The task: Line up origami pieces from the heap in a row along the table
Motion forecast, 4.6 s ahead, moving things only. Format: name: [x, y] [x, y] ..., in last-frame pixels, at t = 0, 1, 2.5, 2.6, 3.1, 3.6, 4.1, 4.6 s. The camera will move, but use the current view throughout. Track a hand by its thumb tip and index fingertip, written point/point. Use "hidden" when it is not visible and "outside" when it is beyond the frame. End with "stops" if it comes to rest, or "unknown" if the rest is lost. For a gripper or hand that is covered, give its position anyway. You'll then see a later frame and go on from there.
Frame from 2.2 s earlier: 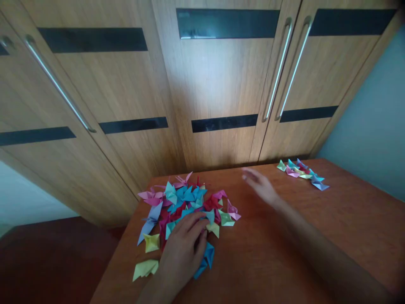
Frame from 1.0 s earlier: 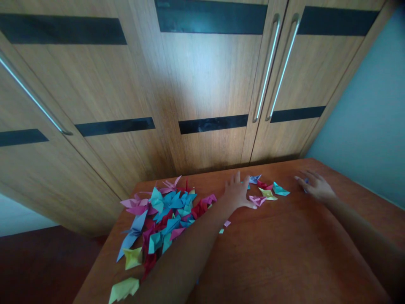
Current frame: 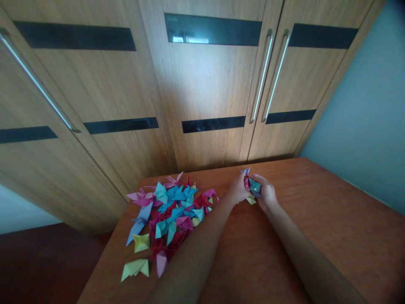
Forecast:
bunch of small multicolored origami pieces: [252, 184] [177, 209] hidden hidden hidden hidden hidden hidden
yellow origami piece: [251, 200] [251, 200] [183, 191] [178, 192] [152, 204] stops
blue origami piece: [196, 251] [196, 251] [196, 251] [196, 251] [196, 251] [201, 251] [203, 245] [199, 238]
right hand: [255, 177]/[252, 175] [232, 173]/[232, 166] [196, 195]/[192, 187] [191, 195]/[187, 183] [218, 215]/[216, 201] [192, 190]/[191, 182] [206, 202]/[205, 192] [216, 205]/[215, 198]

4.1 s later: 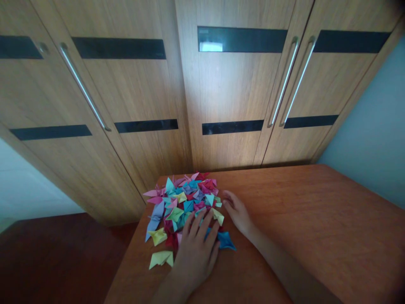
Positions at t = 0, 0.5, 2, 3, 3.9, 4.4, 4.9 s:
blue origami piece: [226, 241] [218, 235] [218, 231] stops
left hand: [216, 242]/[221, 226] [247, 260]/[250, 257] [257, 250]/[262, 255] stops
right hand: [225, 201]/[223, 192] [235, 205]/[233, 198] [236, 208]/[236, 212] stops

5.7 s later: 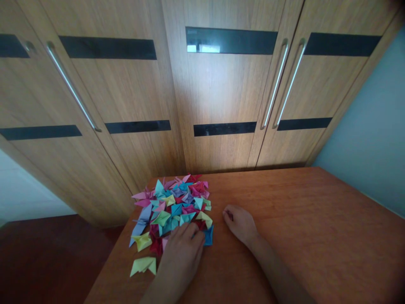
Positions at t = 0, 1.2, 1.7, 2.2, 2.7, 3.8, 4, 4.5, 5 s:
blue origami piece: [208, 236] [209, 235] [218, 219] hidden hidden [222, 177] stops
blue origami piece: [191, 240] [191, 240] [191, 240] [191, 240] [191, 240] [191, 240] [191, 240] [199, 244] [204, 227]
left hand: [200, 240]/[204, 242] [201, 250]/[206, 250] [213, 229]/[216, 231] [223, 178]/[223, 181] [224, 177]/[224, 178] [201, 224]/[205, 218] [191, 243]/[197, 232] [193, 242]/[199, 234] [200, 226]/[201, 221]
right hand: [226, 213]/[226, 217] [226, 212]/[226, 216] [227, 213]/[226, 217] [228, 210]/[226, 213] [228, 210]/[226, 213] [226, 214]/[226, 217] [227, 215]/[226, 217] [227, 214]/[226, 217] [220, 211]/[217, 214]

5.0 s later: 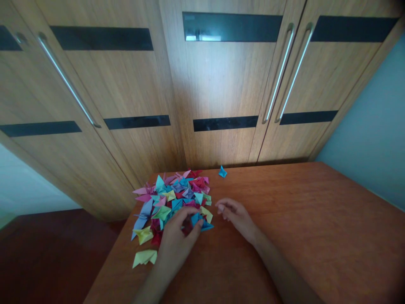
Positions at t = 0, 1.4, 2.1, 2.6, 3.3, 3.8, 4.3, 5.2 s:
blue origami piece: [202, 222] [234, 185] hidden hidden [231, 170] stops
left hand: [200, 221]/[201, 216] [229, 188]/[232, 189] [233, 171]/[234, 172] [234, 171]/[234, 171] [201, 200]/[202, 195] [191, 226]/[198, 220] [188, 228]/[192, 224] [194, 227]/[197, 223]
right hand: [220, 206]/[217, 208] [240, 193]/[237, 191] [233, 203]/[227, 200] [233, 203]/[227, 200] [222, 214]/[217, 215] [214, 220]/[212, 220] [215, 219]/[212, 220] [211, 223]/[208, 220]

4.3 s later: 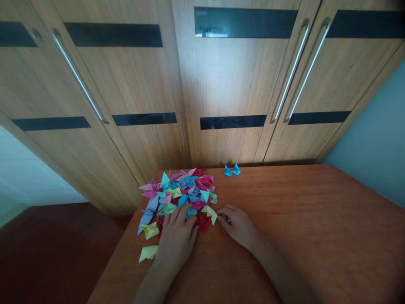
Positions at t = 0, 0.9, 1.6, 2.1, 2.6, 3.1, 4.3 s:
red origami piece: [203, 222] [210, 219] [240, 201] [250, 168] [248, 168] stops
left hand: [194, 225]/[197, 222] [200, 224]/[203, 220] [233, 208]/[239, 207] [249, 168]/[248, 172] [248, 169]/[248, 171] [231, 162]/[230, 160] [231, 173]/[231, 162]
right hand: [221, 217]/[217, 219] [217, 221]/[214, 218] [247, 195]/[243, 193] [233, 208]/[226, 208] [234, 208]/[229, 210] [233, 207]/[226, 207] [233, 207]/[226, 208]

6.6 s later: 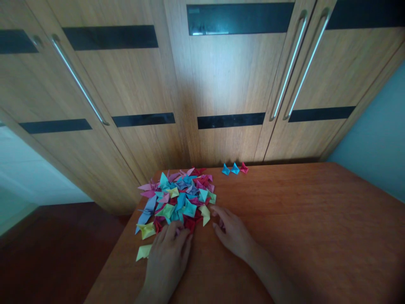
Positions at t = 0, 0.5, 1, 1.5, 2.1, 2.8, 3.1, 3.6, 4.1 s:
red origami piece: [190, 224] [205, 214] [221, 213] [236, 203] [255, 165] stops
left hand: [188, 235]/[189, 234] [198, 230]/[203, 228] [214, 218]/[218, 211] [228, 206]/[230, 204] [253, 165]/[254, 167] [255, 166]/[255, 168] [257, 167]/[256, 169] [248, 167]/[247, 168] [206, 228]/[210, 228]
right hand: [218, 226]/[209, 207] [222, 208]/[216, 206] [227, 206]/[223, 204] [243, 193]/[237, 191] [250, 191]/[245, 192] [246, 194]/[240, 196] [246, 194]/[240, 197] [245, 195]/[239, 196] [234, 204]/[231, 204]

